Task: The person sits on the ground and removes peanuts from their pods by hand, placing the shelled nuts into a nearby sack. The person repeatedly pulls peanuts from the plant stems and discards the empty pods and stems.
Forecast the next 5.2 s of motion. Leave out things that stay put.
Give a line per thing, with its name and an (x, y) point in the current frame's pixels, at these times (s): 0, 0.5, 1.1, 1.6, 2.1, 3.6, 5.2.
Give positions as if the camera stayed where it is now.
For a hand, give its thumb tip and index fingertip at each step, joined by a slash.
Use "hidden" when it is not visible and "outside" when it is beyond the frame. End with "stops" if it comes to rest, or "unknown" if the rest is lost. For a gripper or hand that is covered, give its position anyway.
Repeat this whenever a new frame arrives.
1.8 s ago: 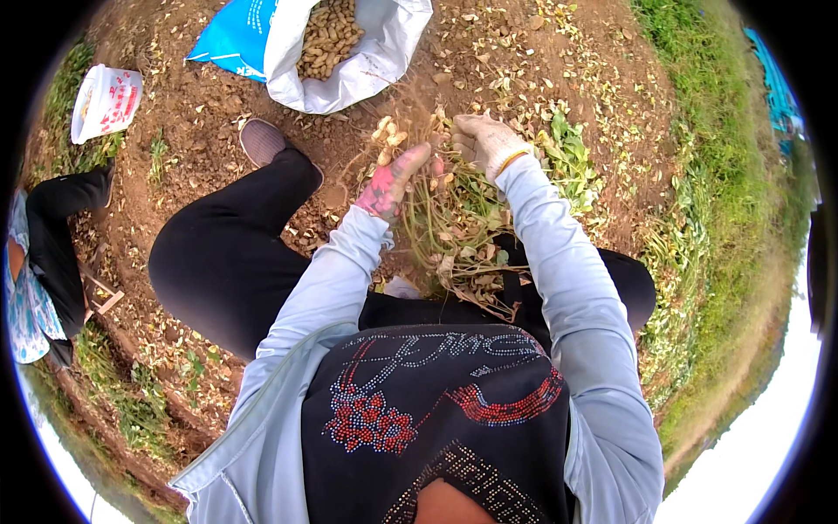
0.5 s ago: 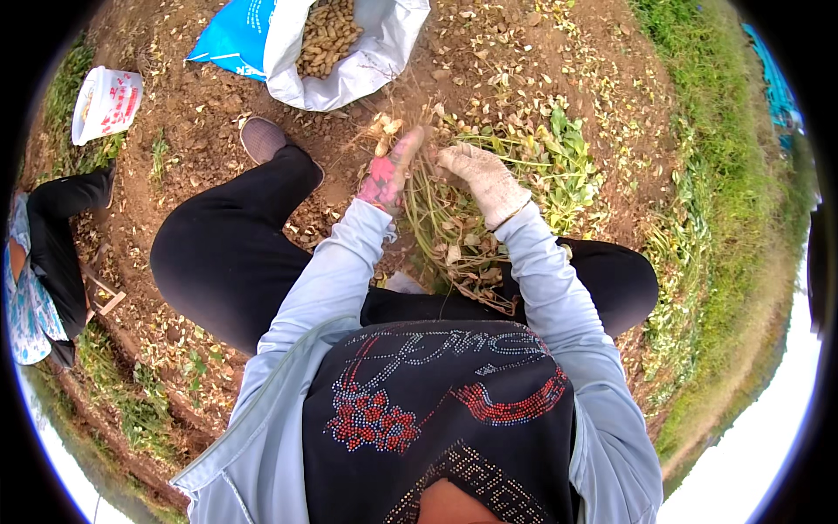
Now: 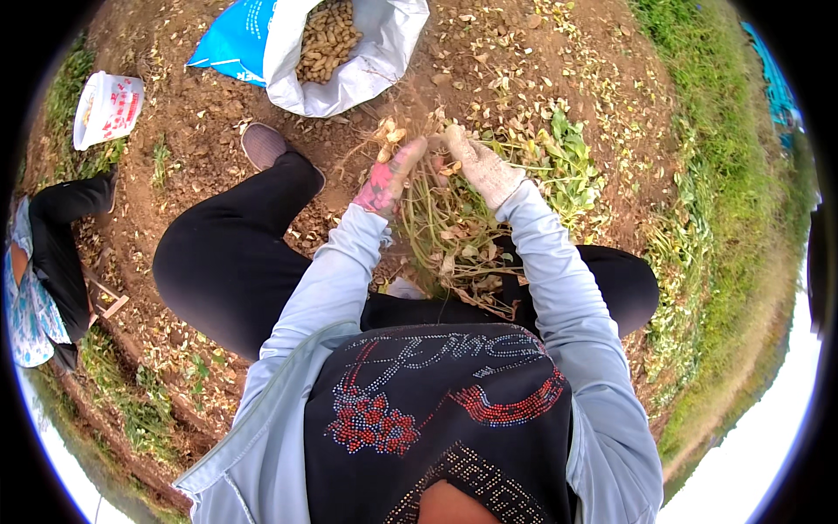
wilted peanut plant with long roots: (441, 216) (433, 222) (431, 178) (393, 186) (432, 213) (416, 201) (412, 178)
left hand: (416, 141)/(433, 142) (427, 147)/(425, 138) (403, 123)/(403, 116) (398, 125)/(379, 113) (380, 132)/(397, 129) (401, 121)/(409, 90) (420, 118)/(414, 93)
right hand: (454, 133)/(439, 139) (418, 212)/(434, 165) (423, 141)/(456, 129) (385, 186)/(411, 146) (496, 129)/(485, 123) (472, 195)/(470, 174) (453, 137)/(437, 114)

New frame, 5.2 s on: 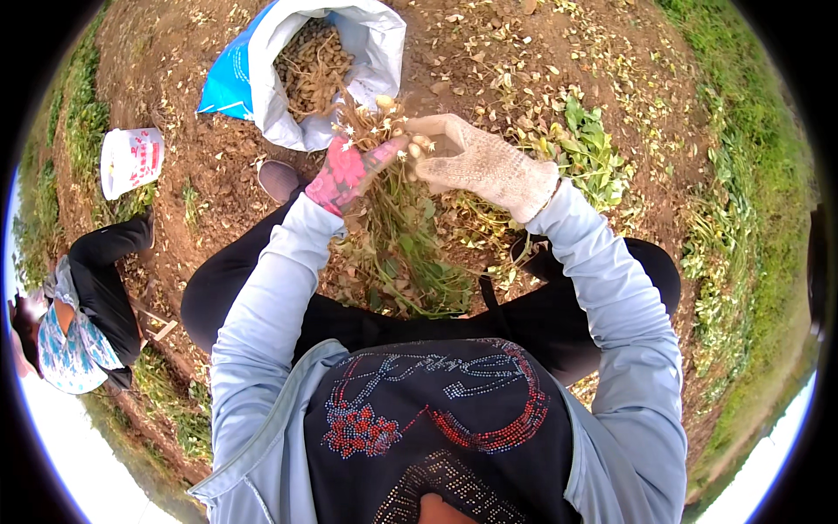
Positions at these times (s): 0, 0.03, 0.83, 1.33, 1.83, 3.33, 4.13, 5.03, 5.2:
wilted peanut plant with long roots: (397, 210) (397, 209) (398, 234) (394, 233) (405, 228) (408, 226) (395, 223) (400, 235) (388, 231)
left hand: (398, 147)/(392, 119) (402, 146)/(395, 118) (414, 194)/(425, 149) (416, 200)/(430, 160) (428, 192)/(440, 152) (394, 145)/(431, 139) (404, 155)/(409, 132) (423, 194)/(426, 145) (413, 187)/(417, 134)
right hand: (420, 167)/(411, 140) (417, 168)/(413, 139) (460, 178)/(455, 180) (430, 94)/(429, 88) (448, 159)/(433, 134) (443, 193)/(438, 182) (510, 117)/(494, 122) (485, 160)/(492, 162) (440, 97)/(435, 104)

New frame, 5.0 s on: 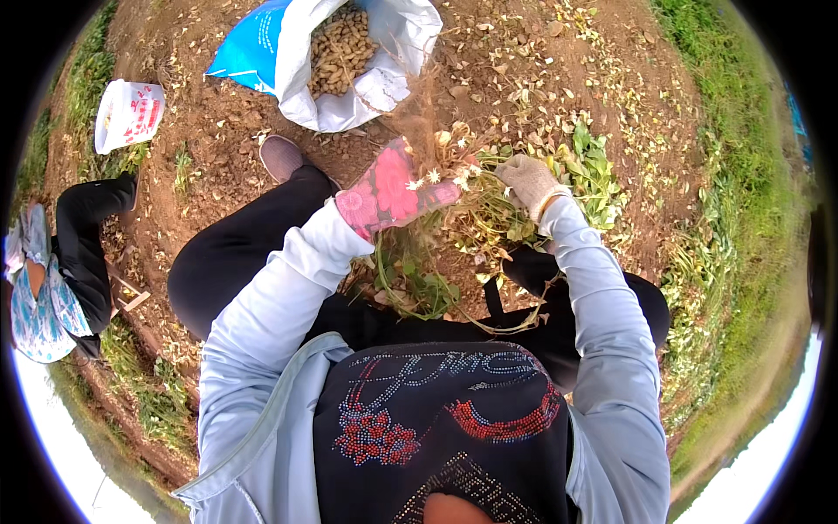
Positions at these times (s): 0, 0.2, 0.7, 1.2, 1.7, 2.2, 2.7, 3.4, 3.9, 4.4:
left hand: (447, 191)/(453, 144) (438, 183)/(447, 131) (437, 168)/(450, 124) (440, 207)/(456, 150) (447, 213)/(460, 155) (445, 196)/(457, 147) (449, 202)/(457, 151) (440, 182)/(443, 147) (430, 187)/(441, 155) (449, 225)/(470, 188)
right hand: (495, 168)/(500, 170) (465, 100)/(456, 106) (497, 161)/(492, 164) (456, 179)/(466, 166) (458, 190)/(467, 177) (465, 174)/(462, 166) (478, 169)/(469, 171) (470, 192)/(465, 176) (471, 190)/(473, 178) (529, 151)/(515, 138)

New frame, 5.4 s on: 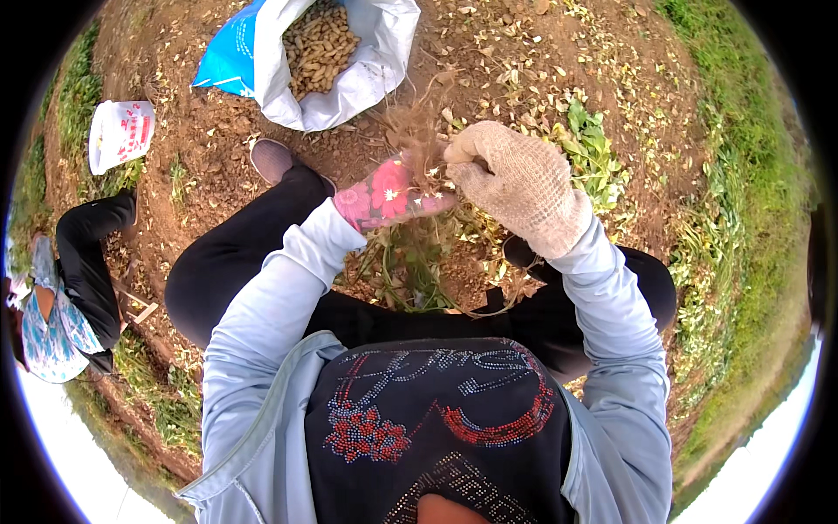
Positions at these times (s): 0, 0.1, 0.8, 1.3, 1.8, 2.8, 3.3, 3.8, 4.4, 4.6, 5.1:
wilted peanut plant with long roots: (415, 225) (414, 226) (408, 223) (411, 222) (415, 220) (412, 182) hidden hidden hidden hidden hidden
leafy green peanut plant bunch: (576, 168) (576, 168) (576, 168) (576, 168) (576, 168) (576, 168) (576, 168) (561, 167) (503, 137) (477, 139) (420, 216)
left hand: (444, 212)/(451, 164) (447, 210)/(454, 164) (427, 197)/(444, 164) (412, 194)/(426, 145) (411, 193)/(425, 149) (447, 127)/(442, 75) (405, 92)/(393, 49) (437, 201)/(428, 164) (448, 226)/(438, 206) (447, 191)/(443, 178) (432, 156)/(435, 165)
right hand: (463, 168)/(455, 156) (463, 167)/(457, 154) (466, 108)/(455, 89) (435, 157)/(417, 122) (448, 148)/(437, 136) (431, 169)/(443, 143) (759, 265)/(753, 266) (537, 183)/(544, 136) (514, 132)/(515, 115) (501, 112)/(503, 91) (451, 171)/(466, 148)

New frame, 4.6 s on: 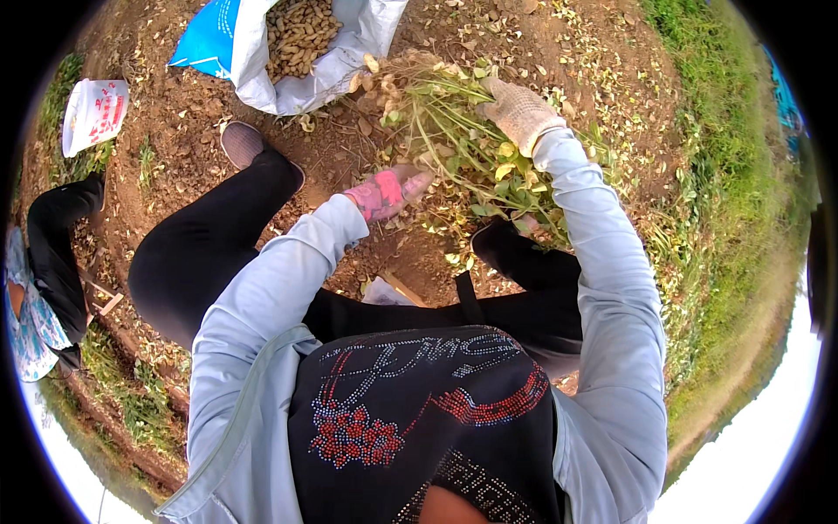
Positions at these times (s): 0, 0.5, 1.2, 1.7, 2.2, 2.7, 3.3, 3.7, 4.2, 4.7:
leafy green peanut plant bunch: (465, 131) (421, 184) (437, 194) (509, 187) (475, 190) (456, 192) (430, 226) (434, 231) (429, 232) (445, 236)
left hand: (422, 184)/(417, 171) (409, 148)/(411, 157) (428, 137)/(425, 126) (445, 178)/(444, 177) (437, 156)/(449, 170) (420, 148)/(420, 158) (446, 197)/(445, 187) (436, 190)/(436, 170) (422, 192)/(417, 163) (426, 192)/(426, 156)
right hand: (483, 108)/(486, 87) (428, 164)/(444, 142) (450, 162)/(458, 139) (509, 165)/(511, 169) (472, 191)/(475, 176) (446, 215)/(462, 183) (426, 267)/(451, 248) (430, 271)/(442, 261) (424, 264)/(434, 262) (440, 206)/(443, 205)

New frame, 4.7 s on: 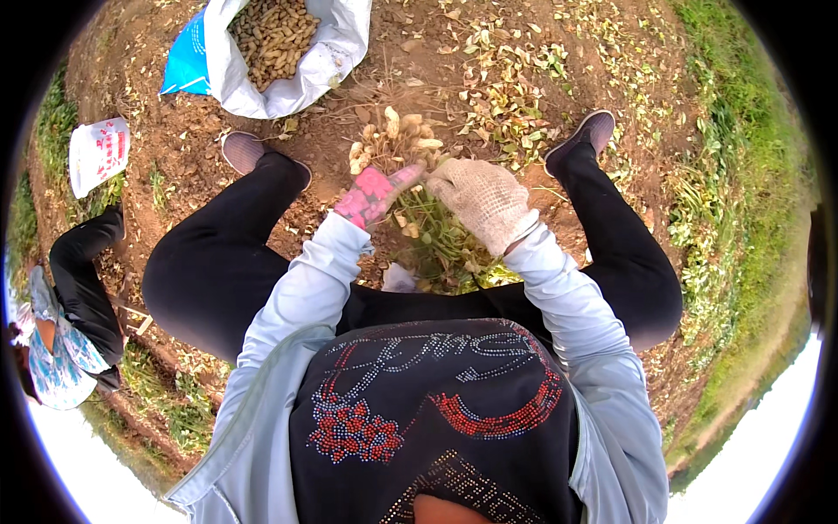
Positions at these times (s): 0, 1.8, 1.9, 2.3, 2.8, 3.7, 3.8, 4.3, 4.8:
leafy green peanut plant bunch: (429, 212) (451, 195) (457, 194) (467, 186) (472, 183) stops
left hand: (422, 169)/(419, 132) (411, 158)/(415, 142) (410, 146)/(414, 138) (458, 161)/(449, 153) (477, 183)/(443, 156) (436, 172)/(433, 167) (432, 170)/(427, 164) (410, 144)/(417, 128) (434, 156)/(434, 136)
right hand: (437, 181)/(443, 179) (454, 180)/(450, 172) (465, 171)/(458, 166) (483, 168)/(483, 169) (486, 182)/(483, 154) (497, 150)/(482, 150) (500, 146)/(482, 149) (506, 169)/(494, 141) (504, 145)/(489, 143)

